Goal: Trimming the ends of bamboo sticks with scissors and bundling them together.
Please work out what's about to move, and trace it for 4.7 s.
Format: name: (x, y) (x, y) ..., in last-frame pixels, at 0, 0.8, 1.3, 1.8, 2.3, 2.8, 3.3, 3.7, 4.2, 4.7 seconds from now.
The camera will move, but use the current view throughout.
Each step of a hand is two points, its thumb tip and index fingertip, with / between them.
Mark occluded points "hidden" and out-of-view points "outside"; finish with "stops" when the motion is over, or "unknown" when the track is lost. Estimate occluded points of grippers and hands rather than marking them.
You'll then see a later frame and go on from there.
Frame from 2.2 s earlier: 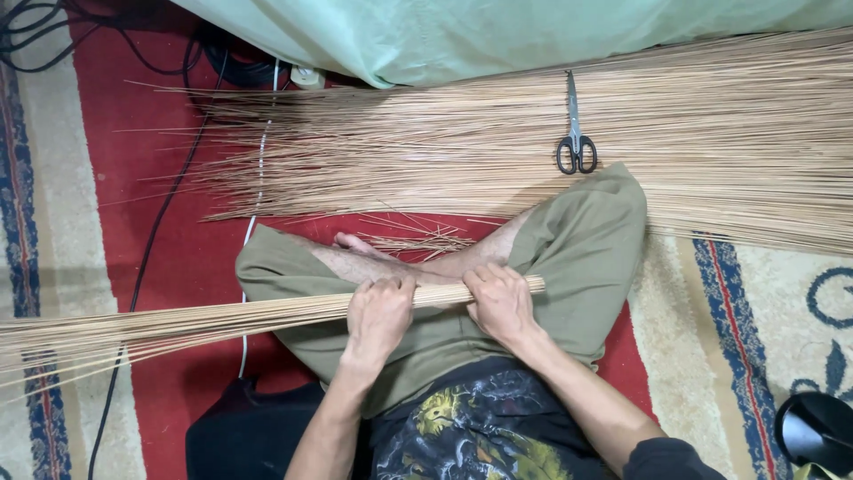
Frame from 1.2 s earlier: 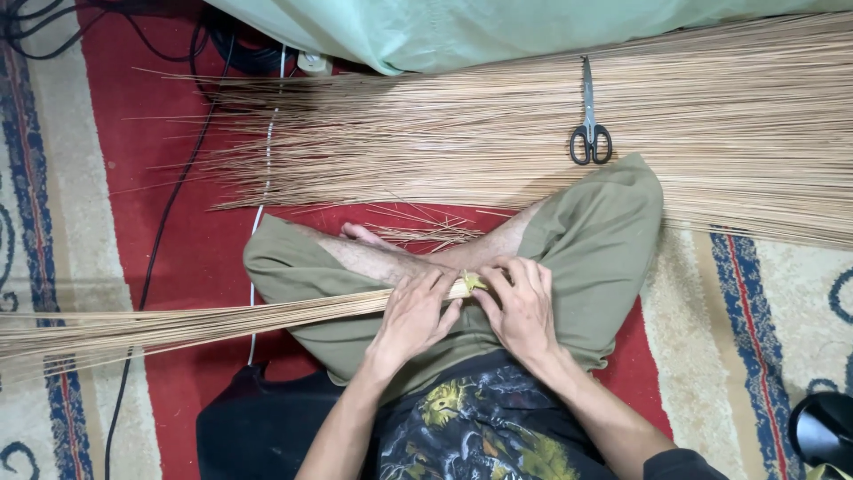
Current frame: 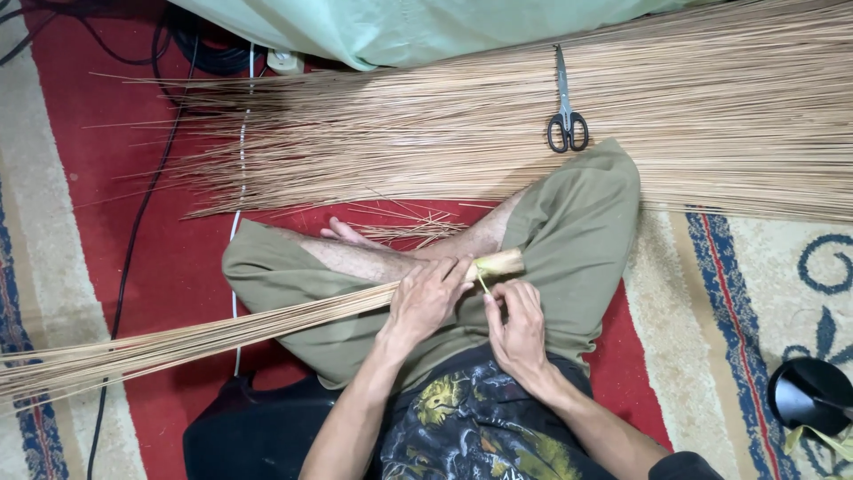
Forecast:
bundle of long bamboo sticks: (260, 325) (266, 325) (268, 317) (281, 318) (287, 324) (327, 316) (547, 309) (589, 330) (621, 320) (549, 324)
yellow-green tie strip: (482, 271) (479, 274) (479, 270) (486, 272) (654, 234) (713, 262) (819, 365) hidden hidden hidden
left hand: (467, 284)/(466, 259) (466, 286)/(469, 260) (458, 282)/(464, 269) (471, 293)/(465, 265) (457, 293)/(464, 268) (484, 299)/(491, 268) (636, 315)/(642, 293) (675, 354)/(667, 330) (679, 331)/(682, 331) (580, 340)/(569, 315)
right hand: (487, 293)/(490, 300) (484, 279)/(486, 269) (476, 277)/(482, 276) (501, 286)/(509, 281) (678, 244)/(689, 237) (694, 291)/(711, 285) (757, 375)/(783, 394) (795, 479)/outside (738, 300)/(739, 317) (730, 310)/(743, 325)

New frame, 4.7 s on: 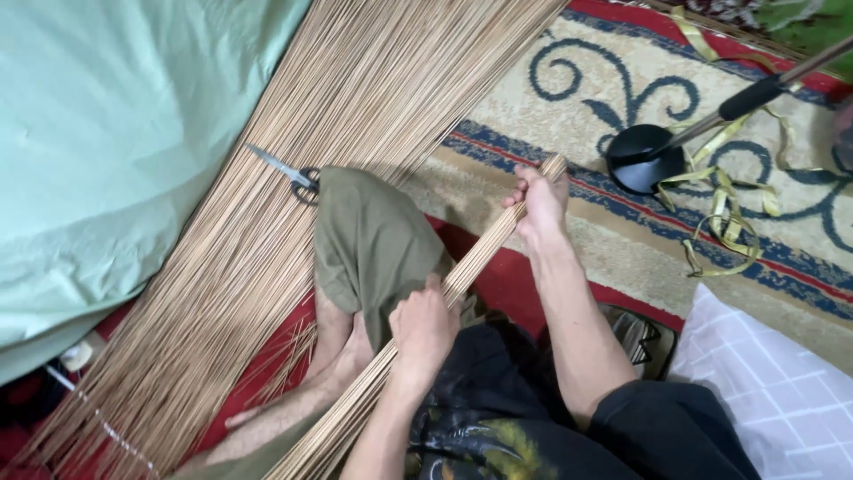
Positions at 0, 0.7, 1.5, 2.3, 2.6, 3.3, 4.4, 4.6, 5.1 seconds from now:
bundle of long bamboo sticks: (373, 377) outside outside outside outside outside stops
black-handled scissors: (293, 175) (293, 175) (293, 175) (293, 175) (293, 175) (293, 175) (294, 140) (339, 122) (497, 175)
left hand: (458, 304)/(436, 294) (288, 443)/(300, 442) outside outside outside outside (323, 319)/(286, 287) (323, 320)/(285, 288) (366, 243)/(348, 223)
right hand: (522, 167)/(541, 166) (388, 339)/(375, 321) outside outside outside outside (325, 191)/(313, 127) (361, 169)/(367, 121) (482, 216)/(510, 196)

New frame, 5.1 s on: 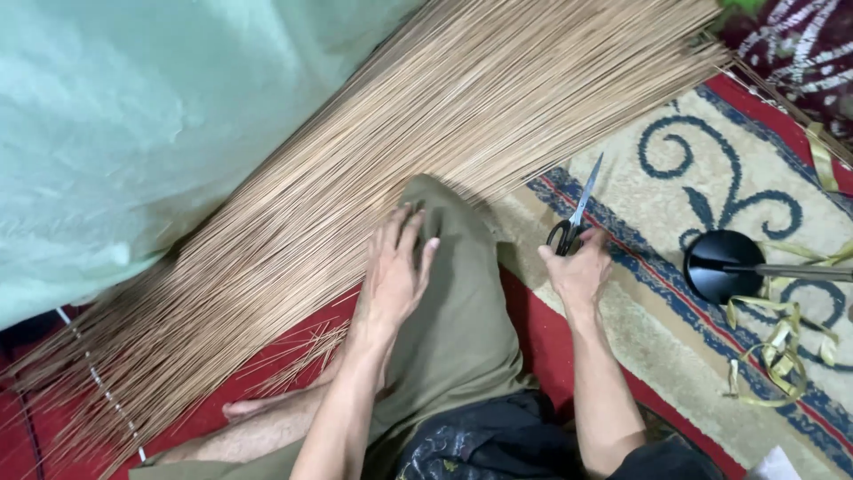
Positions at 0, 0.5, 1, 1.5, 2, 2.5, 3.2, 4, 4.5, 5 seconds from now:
black-handled scissors: (577, 216) (588, 248) (602, 233) stops
bunch of short bamboo offcuts: (307, 356) (307, 356) (307, 356) (328, 334) (319, 340) (327, 333) (327, 339) (316, 347) (319, 341) (284, 333)
left hand: (438, 241)/(426, 216) (472, 268)/(470, 236) (332, 347)/(313, 311) (331, 361)/(301, 324) (339, 361)/(303, 318) (343, 343)/(328, 322) (329, 345)/(323, 334) (312, 345)/(317, 340) (318, 336)/(325, 334) (289, 360)/(249, 331)
right hand: (547, 251)/(581, 240) (552, 275)/(570, 255) (363, 305)/(352, 289) (354, 284)/(359, 288) (317, 320)/(317, 319) (320, 322)/(311, 320) (348, 337)/(337, 328) (317, 356)/(326, 347) (321, 334)/(324, 329) (320, 321)/(315, 320)

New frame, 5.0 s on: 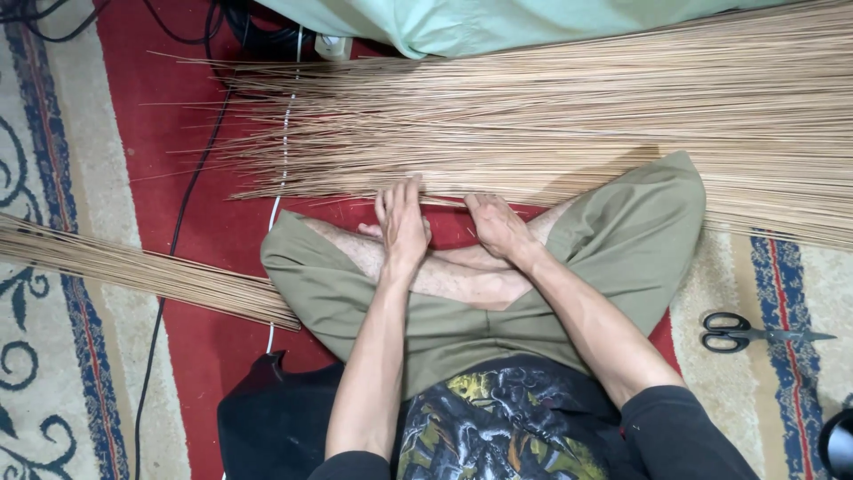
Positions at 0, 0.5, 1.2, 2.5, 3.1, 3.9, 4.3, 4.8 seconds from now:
bunch of short bamboo offcuts: (446, 201) (443, 184) (443, 206) (452, 197) (503, 156) (779, 386) (773, 402) (817, 410)
left hand: (422, 223)/(417, 177) (409, 211)/(407, 205) (413, 211)/(408, 208) (419, 234)/(419, 226) (487, 208)/(486, 208) (733, 356)/(744, 364) (745, 375)/(756, 370) (803, 335)/(793, 334)
right hand: (476, 214)/(469, 211) (476, 203)/(472, 202) (469, 228)/(479, 229) (467, 206)/(471, 201) (500, 183)/(500, 183) (750, 367)/(734, 366) (729, 374)/(752, 411) (790, 336)/(802, 338)

